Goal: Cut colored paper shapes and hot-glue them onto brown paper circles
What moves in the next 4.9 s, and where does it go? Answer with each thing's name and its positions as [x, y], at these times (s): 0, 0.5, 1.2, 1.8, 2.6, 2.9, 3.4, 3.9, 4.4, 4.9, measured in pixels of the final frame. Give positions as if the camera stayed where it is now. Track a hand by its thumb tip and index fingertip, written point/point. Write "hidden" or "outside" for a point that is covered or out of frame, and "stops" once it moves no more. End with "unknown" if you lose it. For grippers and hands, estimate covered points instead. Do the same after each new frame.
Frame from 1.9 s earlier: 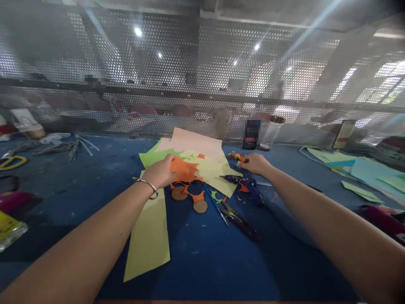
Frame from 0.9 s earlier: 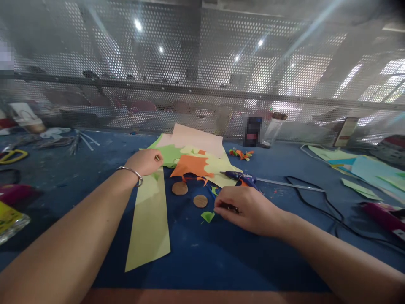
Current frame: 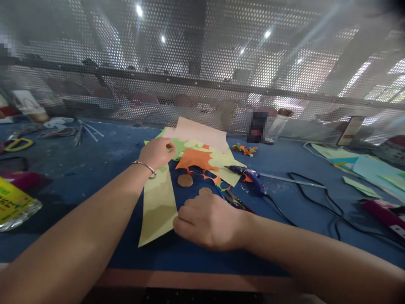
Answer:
long pale yellow paper sheet: [158, 203] [196, 194] [185, 183] [190, 184] [186, 186] [185, 187] [183, 193] [183, 193] [180, 203] [180, 204]
dark-handled scissors: [239, 203] [239, 203] [240, 199] [248, 165] [240, 167] stops
left hand: [178, 153]/[176, 153] [215, 187]/[215, 185] [211, 166]/[203, 167] [214, 171]/[209, 162] unknown
right hand: [180, 227]/[187, 229] [232, 181]/[225, 179] [248, 205]/[252, 206] [243, 169]/[246, 168] [229, 174]/[230, 174] stops

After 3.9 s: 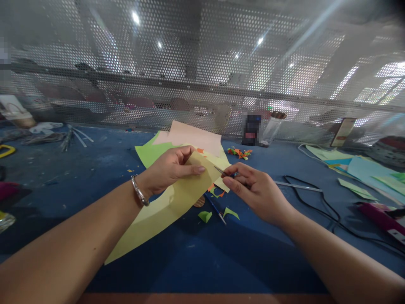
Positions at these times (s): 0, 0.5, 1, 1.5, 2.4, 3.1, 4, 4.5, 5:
long pale yellow paper sheet: [163, 209] [160, 221] [160, 222] [160, 224] [161, 229] [161, 230] stops
left hand: [207, 169]/[203, 163] [210, 172]/[204, 166] [211, 175]/[207, 168] [214, 177]/[209, 170] [216, 181]/[207, 176] [218, 183]/[210, 178] [218, 179]/[215, 182] [217, 182]/[213, 185] [218, 184]/[216, 187]

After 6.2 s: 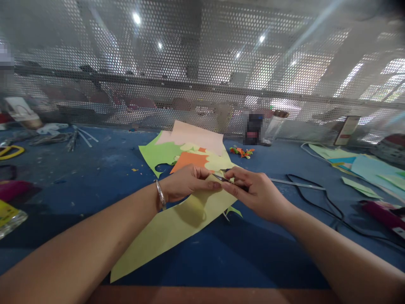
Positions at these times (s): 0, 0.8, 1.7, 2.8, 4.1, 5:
long pale yellow paper sheet: [170, 227] [145, 209] [171, 232] [160, 226] stops
dark-handled scissors: [233, 181] [234, 178] [235, 188] [234, 194] hidden [246, 206]
thin pale yellow paper strip: hidden hidden [210, 193] [216, 183] [224, 175] [227, 175]
left hand: [224, 187]/[224, 189] [190, 171]/[182, 175] [190, 194]/[197, 181] [217, 184]/[212, 188] [228, 170]/[219, 171] [230, 182]/[224, 179]
right hand: [223, 185]/[225, 185] [225, 183]/[227, 184] [224, 188]/[226, 190] [233, 197]/[239, 195] [225, 190]/[220, 189] [226, 178]/[229, 177]

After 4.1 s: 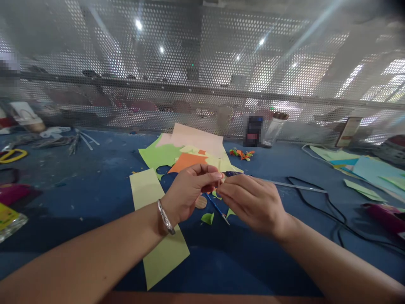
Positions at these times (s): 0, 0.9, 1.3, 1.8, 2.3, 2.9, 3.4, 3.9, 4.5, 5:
thin blue pen refill: [218, 209] [218, 209] [218, 209] [218, 209] [218, 209] [218, 209] [218, 209] [218, 209] [216, 201] [221, 200]
thin pale yellow paper strip: [221, 179] [225, 179] [225, 180] [219, 178] [218, 182] [210, 173] [213, 175] [209, 175] hidden hidden
left hand: [226, 174]/[217, 175] [228, 186]/[222, 183] [228, 185]/[221, 182] [230, 191]/[222, 181] [229, 193]/[222, 183] [224, 182]/[216, 172] [218, 176]/[213, 171] [215, 173]/[209, 169] [214, 171]/[208, 165] [202, 163]/[197, 160]
right hand: [223, 194]/[218, 193] [224, 182]/[227, 181] [224, 181]/[230, 176] [224, 181]/[230, 176] [225, 181]/[230, 175] [234, 177]/[234, 177] [241, 191]/[245, 201] [237, 201]/[239, 205] [225, 210]/[226, 211] [234, 202]/[235, 203]

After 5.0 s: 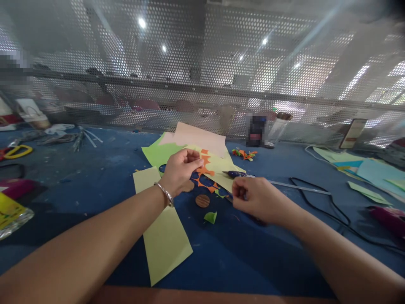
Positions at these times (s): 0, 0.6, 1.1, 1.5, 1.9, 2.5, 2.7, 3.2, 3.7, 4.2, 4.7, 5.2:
thin blue pen refill: [226, 198] [227, 170] [229, 171] [231, 172] [229, 174] [231, 176] [231, 176] [219, 144] [244, 168] [249, 174] [249, 178] [245, 182]
thin pale yellow paper strip: hidden hidden [215, 176] [215, 177] [216, 179] [216, 182] [217, 181] [201, 154] [218, 176] [223, 181] [221, 189] [219, 193]
left hand: [206, 161]/[201, 158] [207, 162]/[201, 161] [218, 173]/[213, 169] [219, 178]/[214, 171] [217, 168]/[217, 174] [222, 176]/[217, 182] [223, 175]/[218, 178] [203, 152]/[201, 151] [223, 171]/[221, 167] [227, 176]/[229, 174] [226, 181]/[222, 187] [226, 188]/[216, 194]
right hand: [237, 201]/[238, 202] [240, 176]/[237, 174] [239, 173]/[238, 172] [241, 172]/[239, 172] [242, 171]/[240, 172] [242, 171]/[240, 172] [242, 170]/[240, 172] [244, 165]/[241, 169] [245, 161]/[237, 175] [241, 165]/[241, 182] [237, 173]/[239, 185] [234, 178]/[236, 189]

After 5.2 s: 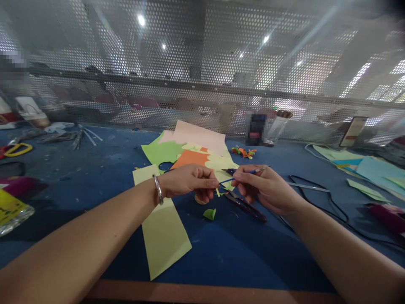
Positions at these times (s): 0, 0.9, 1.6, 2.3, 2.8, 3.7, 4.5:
thin blue pen refill: [242, 176] [242, 176] [243, 174] [242, 177] [241, 178] [240, 173] [245, 162]
left hand: [224, 185]/[214, 191] [224, 189]/[213, 187] [222, 179]/[215, 186] [219, 186]/[216, 182] [221, 188]/[216, 181] [219, 176]/[214, 174] [209, 164]/[204, 163]
right hand: [232, 174]/[234, 185] [230, 176]/[233, 186] [233, 175]/[236, 183] [229, 180]/[235, 186] [229, 179]/[235, 186] [233, 168]/[233, 179] [247, 156]/[249, 169]

